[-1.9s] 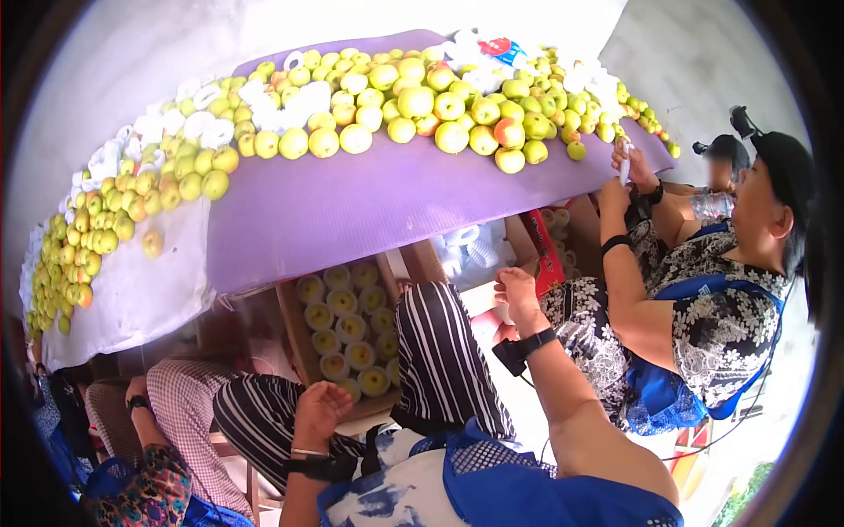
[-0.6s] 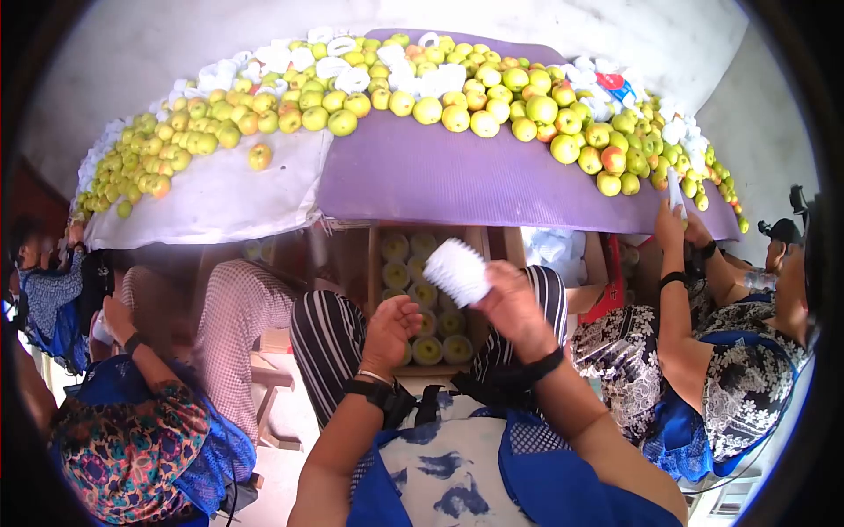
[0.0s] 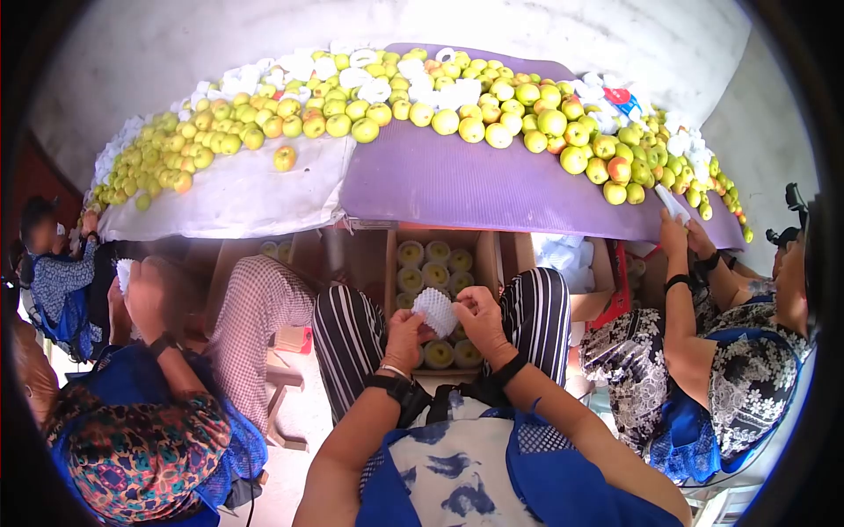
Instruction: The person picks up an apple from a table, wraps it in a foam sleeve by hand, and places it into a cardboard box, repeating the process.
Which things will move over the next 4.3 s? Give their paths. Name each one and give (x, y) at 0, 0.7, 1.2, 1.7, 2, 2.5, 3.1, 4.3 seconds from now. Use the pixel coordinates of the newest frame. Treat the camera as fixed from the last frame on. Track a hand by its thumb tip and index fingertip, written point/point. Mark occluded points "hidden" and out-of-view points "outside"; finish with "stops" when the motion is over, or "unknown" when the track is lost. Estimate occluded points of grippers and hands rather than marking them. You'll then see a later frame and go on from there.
white foam net sleeve: (435, 311) (446, 314) (445, 315) (440, 316) (459, 307) (433, 322) (424, 322) hidden
left hand: (423, 314)/(422, 312) (441, 321)/(437, 314) (432, 312)/(434, 306) (411, 299)/(426, 294) (431, 311)/(442, 310) (424, 309)/(420, 299) (423, 306)/(425, 302) (451, 334)/(437, 354)
right hand: (458, 305)/(464, 296) (454, 318)/(455, 303) (453, 309)/(450, 304) (453, 306)/(445, 301) (469, 292)/(455, 287) (450, 314)/(449, 316) (422, 358)/(417, 345) (423, 348)/(423, 346)

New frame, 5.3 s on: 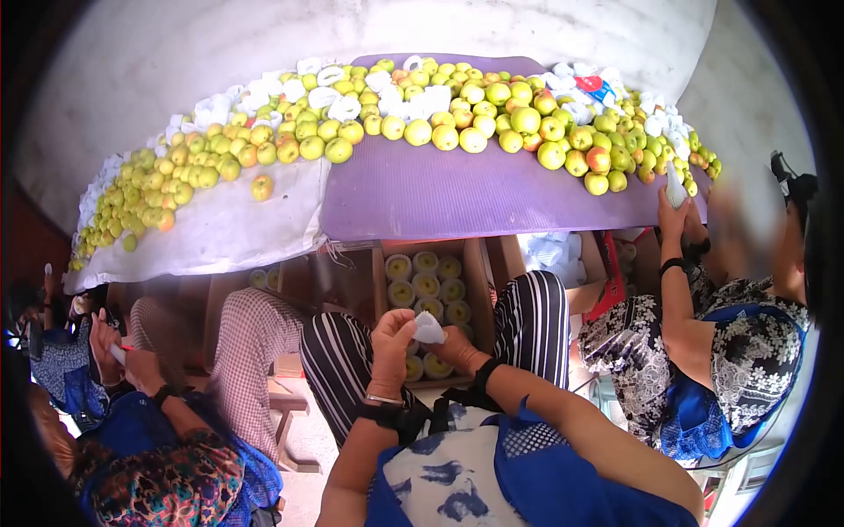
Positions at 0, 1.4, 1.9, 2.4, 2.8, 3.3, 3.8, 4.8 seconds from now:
white foam net sleeve: (427, 329) (431, 323) (435, 319) (438, 322) (436, 324) (435, 325) (437, 326) (407, 323)
green apple with a dark blemish: (525, 120) (524, 113) (520, 114) (491, 165) (492, 180) (490, 184) (472, 200) (435, 310)
right hand: (421, 344)/(424, 340) (523, 127)/(532, 102) (524, 125)/(525, 101) (494, 184)/(495, 152) (491, 198)/(496, 165) (487, 195)/(492, 168) (472, 218)/(472, 187) (443, 316)/(428, 301)

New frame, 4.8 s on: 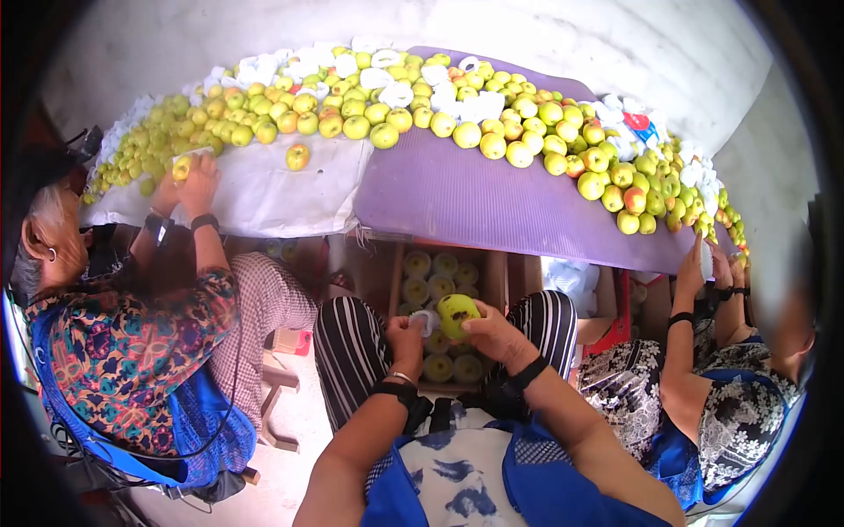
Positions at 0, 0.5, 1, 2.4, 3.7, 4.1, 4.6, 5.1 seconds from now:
white foam net sleeve: (421, 323) (426, 332) (427, 332) (440, 327) (442, 322) (433, 317) (436, 315) (438, 323)
green apple with a dark blemish: (458, 316) (449, 337) (451, 329) (442, 335) (438, 327) stops
left hand: (421, 318)/(414, 321) (431, 322)/(428, 322) (431, 325)/(432, 325) (453, 343)/(440, 326) (446, 330)/(426, 313) (436, 329)/(414, 313) (429, 330)/(425, 311) (425, 320)/(435, 310)
right hand: (465, 325)/(451, 306) (465, 336)/(437, 329) (462, 329)/(444, 320) (444, 359)/(450, 319) (466, 321)/(466, 323) (453, 338)/(454, 332) (453, 337)/(458, 321) (470, 313)/(475, 301)

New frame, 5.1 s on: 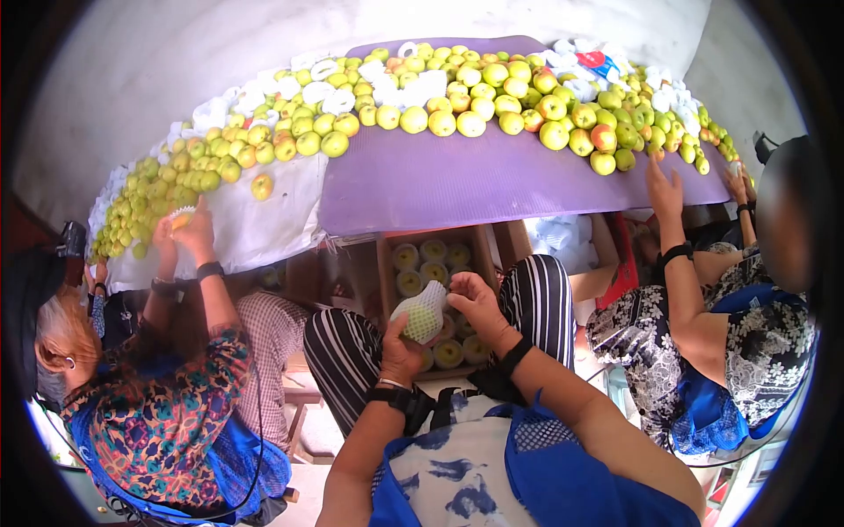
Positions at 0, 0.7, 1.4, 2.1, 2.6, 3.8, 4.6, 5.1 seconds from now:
white foam net sleeve: (421, 314) (429, 306) (434, 312) (418, 318) (418, 310) (426, 332) stops
left hand: (404, 314)/(416, 301) (402, 305)/(424, 296) (429, 318)/(421, 304) (420, 318)/(411, 310) (401, 316)/(414, 302) (405, 316)/(422, 305) (397, 309)/(422, 302) (393, 310)/(421, 304)
right hand: (450, 297)/(453, 284) (440, 318)/(445, 298) (442, 307)/(439, 299) (429, 316)/(425, 306) (422, 332)/(414, 321) (440, 310)/(437, 304) (445, 293)/(443, 303) (439, 308)/(436, 289)

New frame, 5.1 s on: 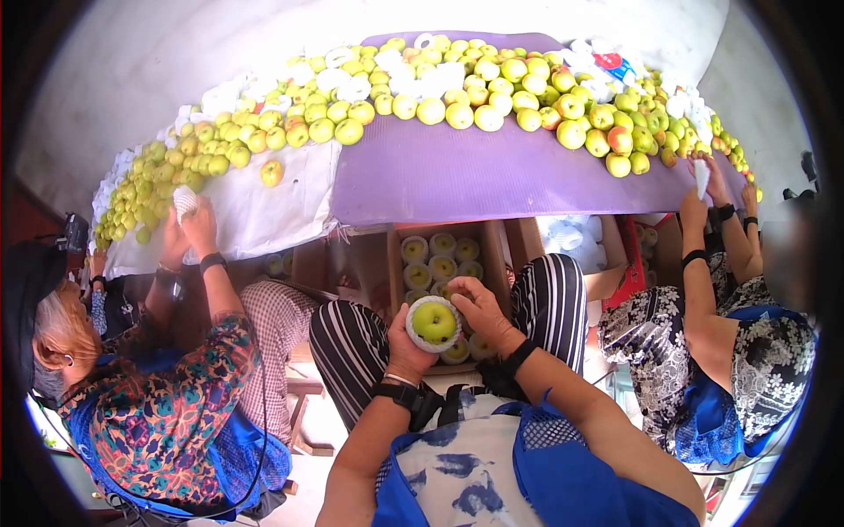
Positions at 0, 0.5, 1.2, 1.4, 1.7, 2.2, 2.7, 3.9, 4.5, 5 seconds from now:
white foam net sleeve: (433, 327) (427, 332) (471, 263) hidden hidden hidden hidden hidden hidden hidden
green apple with a dark blemish: (433, 321) (433, 330) (471, 265) hidden hidden hidden hidden hidden hidden hidden
left hand: (406, 304)/(435, 299) (406, 305)/(430, 304) (402, 299)/(418, 300) (412, 297)/(424, 299) (411, 295)/(421, 295) (419, 302)/(424, 302) (424, 300)/(427, 300) (424, 295)/(428, 294) (413, 303)/(421, 305) (421, 313)/(427, 316)
right hand: (452, 303)/(450, 284) (435, 354)/(421, 307) (459, 264)/(463, 247) (452, 257)/(459, 241) (444, 248)/(451, 231) (443, 251)/(453, 232) (442, 253)/(452, 234) (450, 237)/(453, 232) (445, 274)/(450, 271) (594, 251)/(590, 250)

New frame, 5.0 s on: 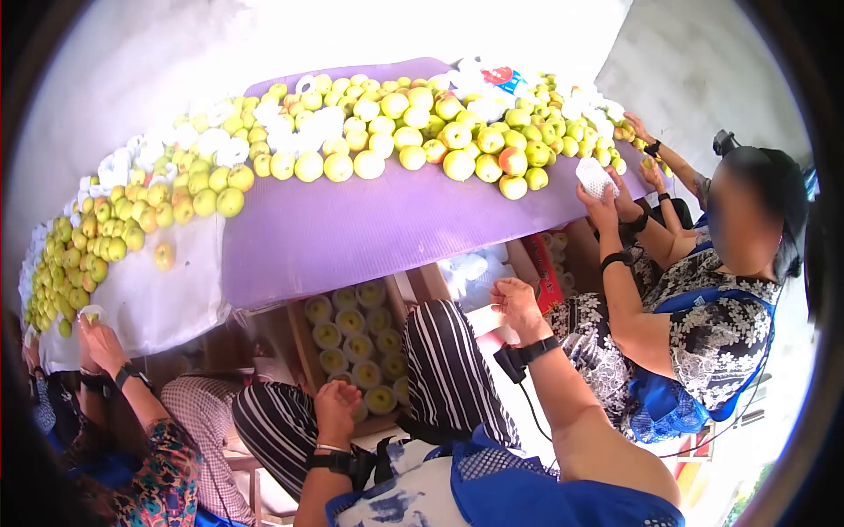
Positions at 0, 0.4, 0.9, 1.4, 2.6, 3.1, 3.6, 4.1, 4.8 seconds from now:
white foam net sleeve: hidden hidden hidden (410, 309) (351, 386) (344, 380) (342, 395) (336, 392) hidden
left hand: (333, 382)/(341, 384) (340, 381)/(345, 382) (344, 379)/(349, 379) (339, 375)/(347, 374) (325, 382)/(335, 370) (341, 394)/(334, 366) (328, 385)/(331, 374) (330, 386)/(337, 376) (321, 389)/(337, 408)
right hand: (498, 283)/(494, 281) (451, 286)/(453, 277) (477, 297)/(477, 285) (430, 300)/(426, 283) (363, 378)/(352, 371) (366, 365)/(358, 364) (360, 370)/(362, 351) (354, 421)/(350, 414) (352, 408)/(362, 402)

